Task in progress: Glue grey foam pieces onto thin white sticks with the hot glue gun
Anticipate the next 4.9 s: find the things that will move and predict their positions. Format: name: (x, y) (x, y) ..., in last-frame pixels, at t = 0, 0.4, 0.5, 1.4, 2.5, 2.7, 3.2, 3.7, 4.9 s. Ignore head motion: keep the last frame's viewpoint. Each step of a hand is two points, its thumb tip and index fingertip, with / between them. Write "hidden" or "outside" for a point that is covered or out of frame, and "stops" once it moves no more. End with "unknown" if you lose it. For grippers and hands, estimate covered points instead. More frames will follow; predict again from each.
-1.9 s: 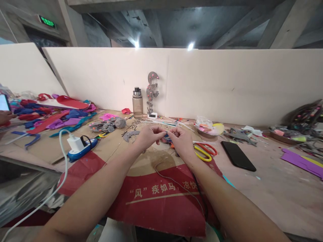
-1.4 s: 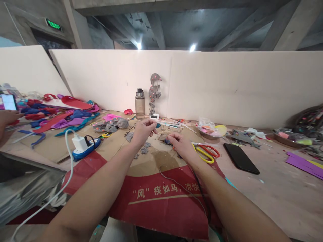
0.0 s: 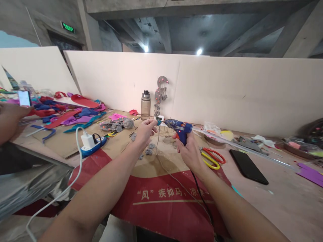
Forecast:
small teal craft piece with twine attached: (159, 122) (161, 123) (162, 124) (160, 123) (172, 132) (172, 133) (173, 134) (177, 136) (174, 138)
blue hot glue gun: (183, 129) (181, 129) (180, 129) (183, 128) (176, 144) stops
left hand: (159, 121)/(156, 124) (161, 122)/(158, 124) (162, 123)/(159, 125) (160, 121)/(157, 123) (171, 132)/(169, 134) (172, 131)/(170, 134) (173, 134)/(172, 136) (176, 135)/(176, 138) (172, 137)/(173, 139)

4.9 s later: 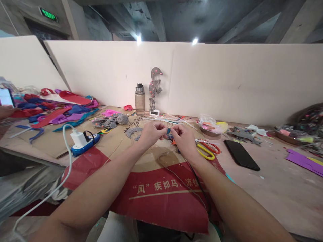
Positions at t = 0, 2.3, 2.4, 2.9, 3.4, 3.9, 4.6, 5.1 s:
small teal craft piece with twine attached: (169, 131) (156, 117) (156, 117) (156, 117) (157, 117) (164, 124) (166, 127) (167, 128)
blue hot glue gun: (172, 138) (174, 121) (174, 120) (174, 120) (175, 130) (172, 140) stops
left hand: (167, 131)/(168, 132) (155, 116)/(154, 119) (155, 116)/(154, 119) (155, 116)/(154, 119) (156, 116)/(155, 119) (162, 123)/(163, 124) (165, 126)/(164, 129) (167, 127)/(166, 130)
right hand: (172, 129)/(171, 132) (172, 132)/(171, 124) (172, 132)/(172, 123) (172, 131)/(172, 121) (175, 137)/(176, 139) (167, 129)/(172, 123) (170, 126)/(171, 128) (171, 126)/(172, 126)

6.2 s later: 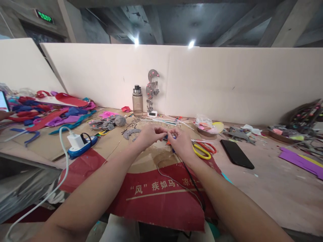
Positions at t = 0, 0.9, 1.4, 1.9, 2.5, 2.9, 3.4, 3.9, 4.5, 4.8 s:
small teal craft piece with twine attached: (167, 134) (153, 122) (139, 111) (144, 113) (149, 114) (149, 114) (146, 112) (148, 115) stops
left hand: (166, 135)/(168, 134) (153, 120)/(152, 122) (137, 111)/(136, 112) (144, 112)/(143, 113) (148, 113)/(147, 114) (148, 113)/(146, 115) (145, 112)/(143, 114) (147, 114)/(145, 116) stops
right hand: (170, 134)/(168, 136) (165, 136)/(162, 138) (164, 137)/(161, 143) (172, 137)/(173, 140) (152, 150)/(151, 144) (153, 146)/(155, 147) (153, 152)/(155, 150) (156, 144)/(157, 135) (200, 148)/(202, 146) (203, 153)/(200, 143)

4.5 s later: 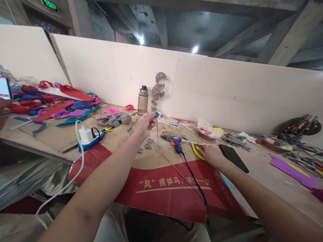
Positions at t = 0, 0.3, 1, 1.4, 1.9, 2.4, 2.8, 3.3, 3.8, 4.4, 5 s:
small teal craft piece with twine attached: (157, 114) (158, 115) (158, 115) (159, 114) (160, 115) (160, 115) (160, 115) (159, 114) (161, 115) (164, 119) (164, 118)
blue hot glue gun: (175, 141) (175, 141) (175, 141) (175, 141) (175, 141) (175, 141) (175, 141) (175, 141) (175, 141) (175, 141) (177, 132)
scissors with red and yellow handles: (199, 149) (202, 150) (206, 165) (186, 169) (181, 165) (180, 164) (182, 170) (186, 182) (217, 170) (216, 167) (216, 167)
left hand: (157, 114)/(155, 115) (157, 114)/(156, 115) (158, 114)/(156, 115) (158, 113)/(156, 114) (159, 113)/(157, 114) (159, 114)/(158, 114) (159, 114)/(158, 115) (157, 114)/(156, 114) (160, 114)/(159, 115) (163, 117)/(163, 119) (163, 117)/(162, 118)
right hand: (202, 150)/(203, 149) (204, 156)/(202, 146) (200, 174)/(191, 161) (179, 174)/(178, 171) (173, 167)/(176, 169) (173, 168)/(175, 167) (178, 175)/(174, 174) (189, 181)/(178, 169) (216, 171)/(212, 162) (175, 134)/(173, 134) (176, 141)/(175, 140)

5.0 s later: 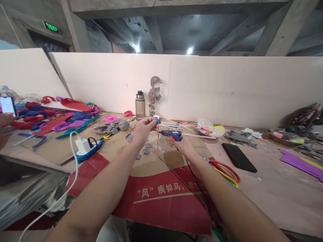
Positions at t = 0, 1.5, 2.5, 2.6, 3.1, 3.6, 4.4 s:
blue hot glue gun: (174, 135) hidden (173, 129) stops

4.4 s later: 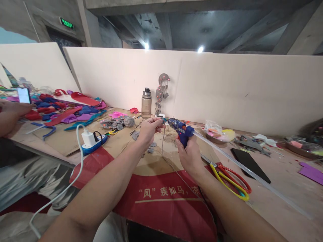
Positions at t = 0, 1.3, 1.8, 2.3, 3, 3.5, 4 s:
small teal craft piece with twine attached: (165, 120) (163, 121) (163, 120) (168, 124) (171, 128) stops
blue hot glue gun: (183, 130) (184, 129) (177, 138) (174, 140) stops
left hand: (165, 120)/(162, 121) (163, 120)/(160, 122) (163, 120)/(161, 121) (168, 124)/(167, 124) (172, 127)/(170, 128) (172, 129)/(170, 129) (174, 130)/(171, 131)
right hand: (179, 138)/(180, 133) (182, 137)/(181, 134) (178, 143)/(181, 147) (173, 132)/(176, 129) (174, 129)/(174, 131) stops

